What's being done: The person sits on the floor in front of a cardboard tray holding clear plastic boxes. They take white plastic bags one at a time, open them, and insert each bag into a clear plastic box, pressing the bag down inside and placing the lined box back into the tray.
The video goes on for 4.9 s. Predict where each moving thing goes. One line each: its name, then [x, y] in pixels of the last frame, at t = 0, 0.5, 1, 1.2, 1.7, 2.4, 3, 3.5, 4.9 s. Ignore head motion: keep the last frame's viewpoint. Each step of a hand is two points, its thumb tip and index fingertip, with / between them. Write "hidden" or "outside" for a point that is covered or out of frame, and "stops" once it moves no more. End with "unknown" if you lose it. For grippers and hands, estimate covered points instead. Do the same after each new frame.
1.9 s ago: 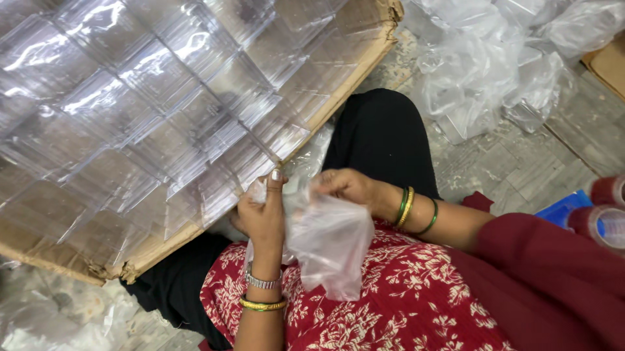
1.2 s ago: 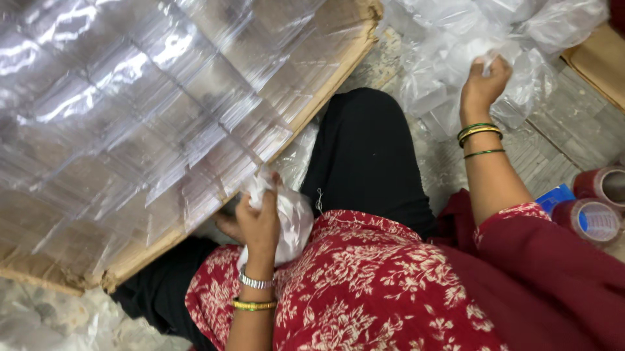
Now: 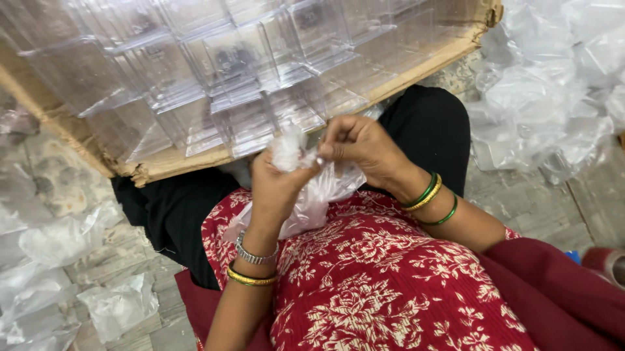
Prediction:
bunch of white plastic bags: [298, 195] [294, 190] [266, 173] [249, 153] [253, 194] [174, 81] [304, 207] [331, 180] [285, 211]
white plastic bag: [330, 177] [335, 173] [362, 207] [324, 219] [264, 112] [250, 113] [387, 229] [555, 103] [568, 119]
clear plastic box: hidden hidden hidden hidden hidden [251, 45] [388, 224] [546, 106] [572, 123]
left hand: [312, 162]/[303, 147] [305, 157]/[291, 130] [286, 152]/[276, 138] [264, 139]/[262, 134] [214, 107]/[207, 88] [206, 98]/[189, 74] [303, 129]/[304, 134] [301, 134]/[296, 115] [291, 188]/[280, 169]
right hand: [327, 145]/[328, 143] [315, 141]/[307, 117] [331, 120]/[325, 107] [325, 122]/[319, 117] [285, 62]/[289, 41] [266, 48]/[257, 28] [364, 173]/[345, 174] [579, 111]/[588, 107] [360, 156]/[352, 158]

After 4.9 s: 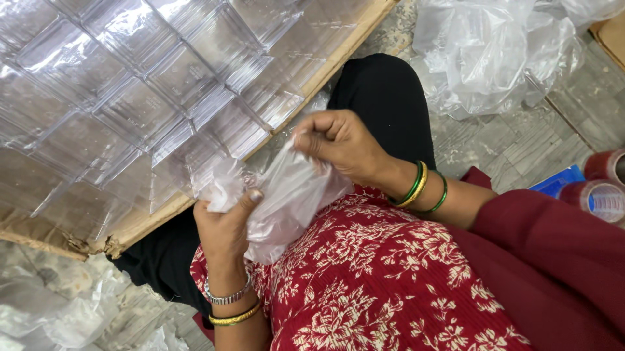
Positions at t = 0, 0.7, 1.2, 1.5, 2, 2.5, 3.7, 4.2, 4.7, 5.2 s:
bunch of white plastic bags: [259, 214] [276, 221] [269, 220] [274, 217] [254, 194] [242, 188] [307, 167] [285, 176] [267, 212] [291, 224]
white plastic bag: [298, 185] [302, 203] [301, 195] [310, 185] [313, 123] [307, 116] [483, 25] [466, 30] stops
clear plastic box: hidden hidden hidden hidden hidden [286, 74] [482, 21] [462, 24] stops
white plastic bag: hidden hidden hidden hidden hidden hidden hidden hidden [278, 172] [297, 199]
left hand: [256, 192]/[241, 179] [268, 186]/[260, 180] [240, 175]/[236, 171] [261, 176]/[270, 171] [257, 101]/[255, 103] [272, 97]/[252, 89] [290, 130]/[269, 109] [257, 138]/[217, 94] [245, 165]/[201, 132] [277, 172]/[255, 160]
right hand: [300, 143]/[295, 147] [285, 178]/[272, 156] [295, 146]/[304, 160] [311, 119]/[304, 129] [301, 66]/[293, 40] [322, 68]/[306, 49] [497, 26]/[516, 3] [413, 11]/[416, 5] [289, 154]/[288, 150] [280, 170]/[281, 160]

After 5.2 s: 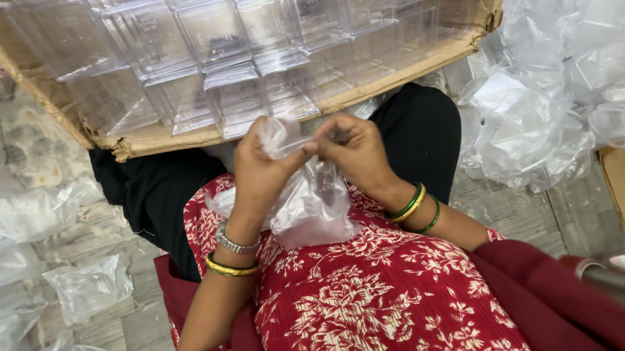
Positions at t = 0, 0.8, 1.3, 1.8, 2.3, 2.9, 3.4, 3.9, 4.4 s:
bunch of white plastic bags: [298, 200] [271, 208] [208, 164] [219, 170] [302, 191] [294, 192] [305, 191] [310, 186] [305, 175]
white plastic bag: [312, 180] [311, 170] [274, 125] [280, 69] [307, 93] [318, 149] [390, 197] [530, 137] [522, 104]
clear plastic box: hidden hidden hidden [295, 96] [324, 124] [329, 146] [398, 205] [529, 139] [523, 114]
left hand: [307, 148]/[291, 129] [274, 151]/[281, 161] [242, 95]/[255, 92] [269, 87]/[254, 75] [305, 121]/[311, 118] [305, 113]/[308, 108] [324, 141]/[322, 140] [313, 160]/[316, 150] [301, 145]/[294, 130]
right hand: [309, 148]/[313, 140] [352, 140]/[349, 160] [327, 66]/[335, 57] [323, 87]/[308, 66] [352, 94]/[339, 79] [347, 113]/[324, 119] [397, 159]/[376, 163] [543, 124]/[561, 139] [502, 89]/[554, 75]

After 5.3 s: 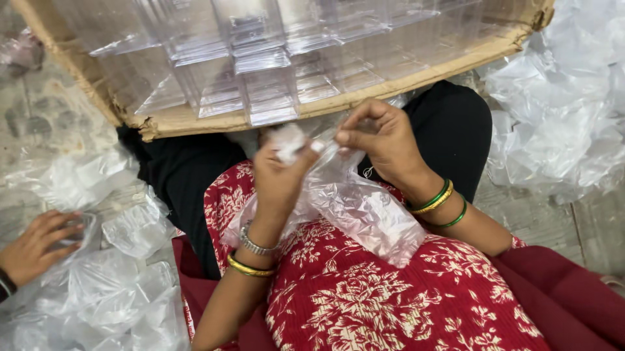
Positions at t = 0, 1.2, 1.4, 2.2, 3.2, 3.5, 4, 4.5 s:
bunch of white plastic bags: [278, 200] [241, 176] [253, 175] [288, 190] [299, 190] [275, 182] [268, 184] [251, 176]
white plastic bag: [361, 200] [287, 113] [297, 110] [387, 148] [543, 101] hidden hidden hidden
clear plastic box: hidden [277, 61] [286, 70] [358, 139] [547, 105] hidden hidden hidden
left hand: [313, 147]/[308, 139] [246, 63]/[241, 66] [261, 72]/[269, 79] [324, 112]/[324, 110] [325, 165]/[319, 149] [230, 130]/[238, 136] [207, 138]/[213, 111] [164, 158]/[202, 120]
right hand: [341, 134]/[343, 125] [305, 48]/[297, 45] [320, 53]/[313, 45] [363, 126]/[339, 125] [569, 108]/[572, 123] [534, 86]/[540, 81] outside [264, 185]/[255, 127]

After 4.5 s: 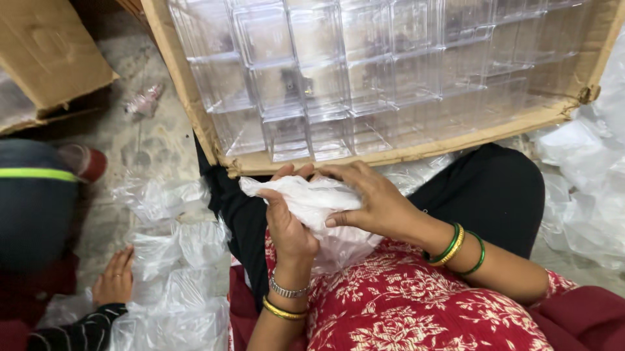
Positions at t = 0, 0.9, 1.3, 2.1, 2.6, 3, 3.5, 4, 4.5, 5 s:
bunch of white plastic bags: [322, 214] [345, 243] [338, 253] [334, 244] [331, 228] [341, 231] [334, 227] [288, 219] [298, 225] [323, 202]
white plastic bag: hidden [325, 180] [361, 153] [305, 233] [298, 233] [308, 226] [311, 218] [318, 218] [326, 209] [320, 127]
left hand: [261, 193]/[287, 164] [357, 192]/[340, 169] [346, 200]/[344, 188] [322, 167]/[309, 163] [302, 165]/[293, 160] [307, 169]/[291, 170] [305, 174]/[294, 157] [297, 170]/[303, 167] [301, 178]/[297, 174] [278, 110]/[282, 108]
right hand: [331, 223]/[328, 173] [331, 182]/[330, 160] [395, 100]/[390, 101] [346, 147]/[329, 138] [348, 156]/[344, 127] [340, 169]/[336, 133] [351, 159]/[345, 140] [347, 144]/[339, 150] [356, 132]/[350, 145] [396, 42]/[382, 50]

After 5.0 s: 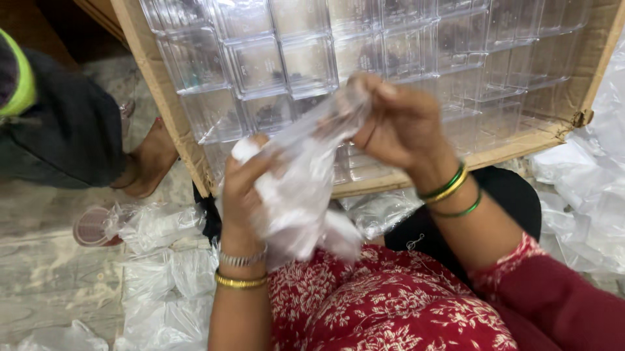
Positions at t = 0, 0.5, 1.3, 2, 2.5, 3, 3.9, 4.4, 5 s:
bunch of white plastic bags: [308, 229] [263, 136] [321, 202] [333, 269] [370, 261] [294, 232] [285, 237] [295, 231] [349, 261]
white plastic bag: [303, 166] [301, 59] [345, 138] [406, 246] [516, 207] [619, 182] hidden hidden hidden
clear plastic box: hidden [291, 10] [349, 82] [420, 229] [498, 228] [612, 187] hidden hidden hidden
clear plastic box: hidden hidden hidden hidden hidden hidden [304, 57] [374, 140] [364, 206]
left hand: [266, 150]/[270, 146] [268, 31]/[260, 24] [321, 97]/[314, 76] [393, 207]/[392, 203] [369, 194]/[370, 198] [313, 164]/[296, 165] [320, 171]/[307, 169] [309, 173]/[298, 169] [366, 202]/[367, 188]
right hand: [362, 101]/[351, 105] outside [384, 79]/[383, 54] [451, 205]/[428, 191] [586, 200]/[580, 197] [624, 177]/outside [316, 33]/[301, 26] [401, 127]/[394, 112] [384, 248]/[378, 183]

